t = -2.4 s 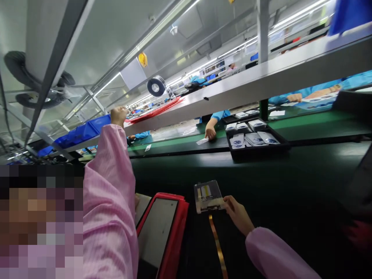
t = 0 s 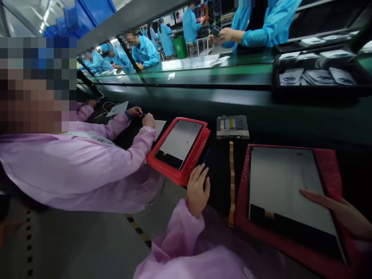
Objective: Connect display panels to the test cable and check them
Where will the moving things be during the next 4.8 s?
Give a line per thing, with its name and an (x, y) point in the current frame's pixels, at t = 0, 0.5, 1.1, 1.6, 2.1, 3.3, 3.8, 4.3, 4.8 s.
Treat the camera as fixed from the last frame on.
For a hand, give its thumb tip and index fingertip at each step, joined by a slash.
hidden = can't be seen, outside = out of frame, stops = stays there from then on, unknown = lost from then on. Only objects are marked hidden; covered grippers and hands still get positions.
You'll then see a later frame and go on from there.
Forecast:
display panel with silver back: (289, 198) (267, 181) (267, 177) stops
red bubble wrap sleeve: (292, 201) (268, 189) (267, 183) stops
orange ribbon test cable: (232, 183) (232, 183) (232, 183) (232, 183) (232, 183) (232, 183) (232, 183) (232, 183) (224, 176)
blue marker pen: (206, 156) (208, 165) (273, 206) (304, 221) (301, 210) (309, 236) (288, 234) (209, 161) (211, 162)
left hand: (210, 178)/(211, 169) (201, 173)/(202, 167) (259, 221)/(256, 213) (275, 238)/(274, 255) (276, 239)/(283, 238) (275, 241)/(276, 227) (269, 245)/(264, 211) (212, 170)/(206, 163) (227, 214)/(223, 223)
right hand: (305, 187)/(303, 189) (289, 180)/(300, 176) (260, 211)/(257, 200) (286, 210)/(284, 230) (269, 192)/(273, 199) (287, 216)/(281, 232) (259, 233)/(239, 211) (286, 210)/(286, 188) (305, 198)/(296, 182)

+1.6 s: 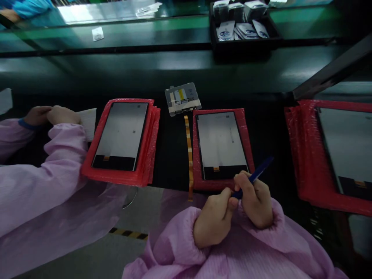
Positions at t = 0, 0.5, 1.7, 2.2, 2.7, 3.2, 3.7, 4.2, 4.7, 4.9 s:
orange ribbon test cable: (190, 157) (190, 157) (190, 157) (190, 157) (190, 157) (188, 154) (200, 140) (205, 131) (203, 133) (201, 135)
blue marker pen: (254, 175) (249, 163) (256, 182) (244, 189) (169, 145) stops
left hand: (236, 198)/(237, 209) (237, 196)/(240, 190) (236, 199)/(235, 185) (234, 213)/(225, 180) (171, 157)/(165, 150) (196, 193)/(195, 200) (207, 174)/(207, 180) (213, 178)/(213, 168) (212, 179)/(214, 171) (213, 178)/(211, 173)
right hand: (241, 171)/(241, 188) (226, 157)/(230, 161) (242, 176)/(239, 189) (224, 203)/(205, 189) (239, 165)/(236, 146) (251, 152)/(243, 139) (203, 175)/(199, 174) (213, 160)/(212, 156) (217, 163)/(213, 160) (217, 164)/(214, 164)

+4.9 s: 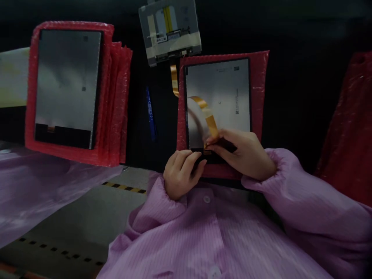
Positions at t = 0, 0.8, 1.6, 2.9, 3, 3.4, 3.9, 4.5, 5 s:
display panel with silver back: (219, 106) (219, 106) (219, 106) (219, 106) (219, 106) (219, 106) (219, 106) (219, 106) (230, 117)
orange ribbon test cable: (195, 98) (193, 102) (190, 103) (190, 107) (189, 107) (192, 110) stops
left hand: (203, 161)/(201, 155) (202, 162)/(201, 158) (201, 162)/(201, 158) (201, 162)/(208, 154) (202, 162)/(207, 153) (177, 149)/(180, 137) (147, 46)/(145, 31) (148, 47)/(150, 37) (190, 156)/(193, 143)
right hand: (211, 145)/(206, 143) (212, 147)/(208, 147) (211, 147)/(205, 149) (211, 148)/(204, 152) (211, 148)/(203, 151) (243, 111)/(234, 105) (239, 112)/(235, 99) (241, 119)/(240, 101) (245, 151)/(251, 128)

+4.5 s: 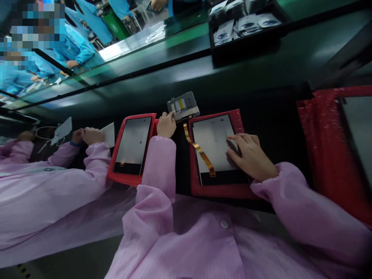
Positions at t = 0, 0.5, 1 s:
display panel with silver back: (219, 150) (218, 150) (188, 144)
left hand: (172, 119)/(173, 114) (199, 178)/(201, 169) (175, 179)/(182, 169)
right hand: (229, 150)/(227, 139) (237, 172)/(239, 156) (190, 194)/(181, 169)

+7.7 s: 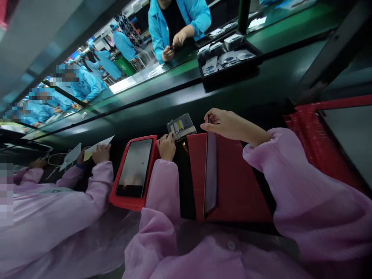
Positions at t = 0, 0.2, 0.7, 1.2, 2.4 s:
display panel with silver back: (210, 172) (210, 174) (214, 173) (232, 161) (226, 169)
orange ribbon test cable: (185, 145) (185, 145) (185, 145) (185, 145) (206, 162)
left hand: (172, 139)/(173, 133) (171, 139)/(172, 133) (162, 173)/(166, 168) (204, 201)/(202, 184) (207, 200)/(205, 186)
right hand: (200, 126)/(205, 123) (200, 126)/(205, 124) (210, 124)/(210, 120) (239, 124)/(232, 110) (219, 198)/(216, 199)

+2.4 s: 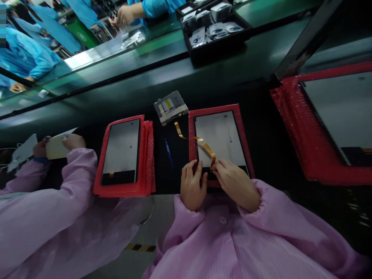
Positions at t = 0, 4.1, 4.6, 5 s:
display panel with silver back: (121, 152) (169, 178) (235, 148) (228, 146)
red bubble wrap sleeve: (120, 156) (171, 186) (237, 152) (228, 152)
left hand: (205, 174)/(203, 161) (183, 212)/(196, 204) (166, 164)/(163, 159) (163, 166)/(167, 161)
right hand: (216, 170)/(213, 171) (196, 174)/(188, 160) (251, 147)/(247, 135) unknown

